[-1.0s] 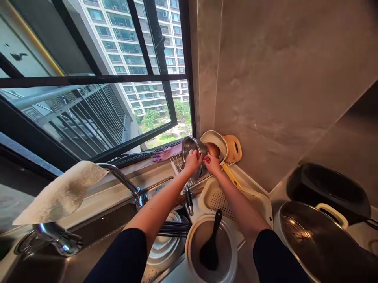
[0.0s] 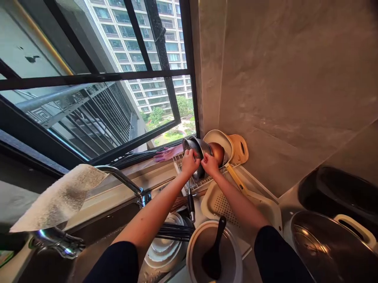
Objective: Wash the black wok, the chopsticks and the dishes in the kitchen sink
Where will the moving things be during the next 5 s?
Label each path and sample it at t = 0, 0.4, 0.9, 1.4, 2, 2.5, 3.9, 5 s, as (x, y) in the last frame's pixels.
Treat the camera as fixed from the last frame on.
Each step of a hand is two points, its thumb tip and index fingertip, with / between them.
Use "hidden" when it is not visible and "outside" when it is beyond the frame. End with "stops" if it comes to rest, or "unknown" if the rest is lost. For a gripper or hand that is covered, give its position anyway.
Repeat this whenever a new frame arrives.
stainless steel basin: (202, 151) (202, 146) (213, 128) (130, 269) (106, 281) (117, 275) outside outside
dark steel bowl: (191, 153) (190, 158) (194, 165) (192, 160) stops
chrome faucet lever: hidden hidden hidden hidden hidden (142, 205) (141, 214) hidden
left hand: (196, 159)/(196, 156) (188, 157)/(188, 154) (190, 164)/(191, 160) outside outside outside outside outside
right hand: (204, 160)/(203, 160) (204, 152)/(203, 152) (240, 145)/(248, 153) (130, 231)/(144, 225) (131, 268)/(135, 258) (138, 214)/(144, 204) (134, 218)/(146, 206) (109, 268)/(113, 264)

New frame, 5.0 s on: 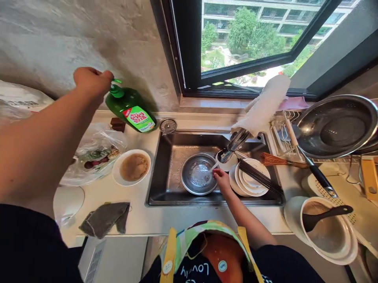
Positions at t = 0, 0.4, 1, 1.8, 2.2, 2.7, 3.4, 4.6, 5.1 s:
stainless steel basin: (200, 174) (200, 177) (194, 183) (194, 183) (194, 183) (194, 183) (194, 183) (201, 177) (200, 175)
green dish soap bottle: (131, 109) (145, 124) (207, 207) (225, 188) (232, 189) (232, 192) (232, 193) (152, 127) (136, 123)
left hand: (109, 79)/(105, 84) (112, 99)/(112, 103) (215, 254)/(209, 246) (201, 160)/(201, 172) (203, 157)/(210, 169) (204, 157)/(210, 170) (206, 158)/(210, 172) (133, 102)/(124, 107) unknown
right hand: (215, 173)/(214, 171) (210, 188)/(211, 186) (218, 188)/(205, 194) (247, 188)/(244, 184) (254, 192)/(253, 187) (254, 195)/(252, 190) (256, 197)/(253, 193) (206, 186)/(208, 184) (212, 184)/(214, 180)

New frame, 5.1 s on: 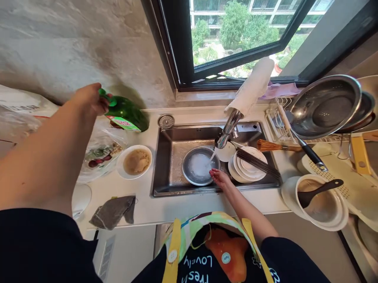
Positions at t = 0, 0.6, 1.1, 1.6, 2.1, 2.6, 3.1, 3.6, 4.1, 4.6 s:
green dish soap bottle: (134, 119) (117, 116) stops
white dishcloth: (252, 86) (252, 86) (265, 102) (211, 177) (203, 168) stops
chrome faucet lever: hidden hidden hidden (252, 142) (252, 142) (252, 142) (243, 146) (242, 144) (244, 142) (246, 134)
right hand: (212, 173)/(214, 169) (221, 161)/(223, 162) (274, 122)/(276, 113) (213, 168)/(216, 167) (203, 172)/(202, 167) (219, 160)/(218, 159) (229, 141)/(232, 141) (232, 138)/(233, 138) (236, 136)/(238, 137) (240, 130)/(243, 129)

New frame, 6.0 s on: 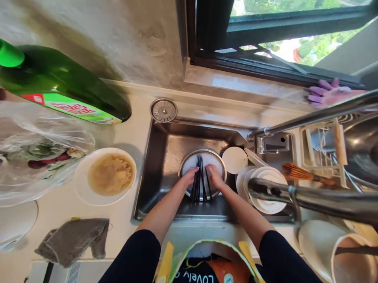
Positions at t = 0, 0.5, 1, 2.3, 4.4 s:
bunch of black chopsticks: (200, 181) (203, 182) (205, 183) hidden (191, 153)

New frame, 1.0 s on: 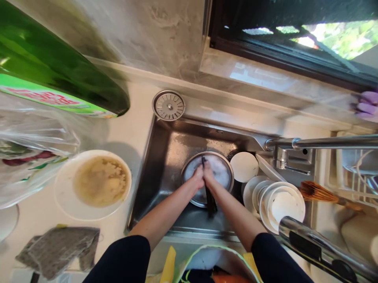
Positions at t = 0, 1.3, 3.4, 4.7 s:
bunch of black chopsticks: (209, 191) hidden (195, 156) (195, 157)

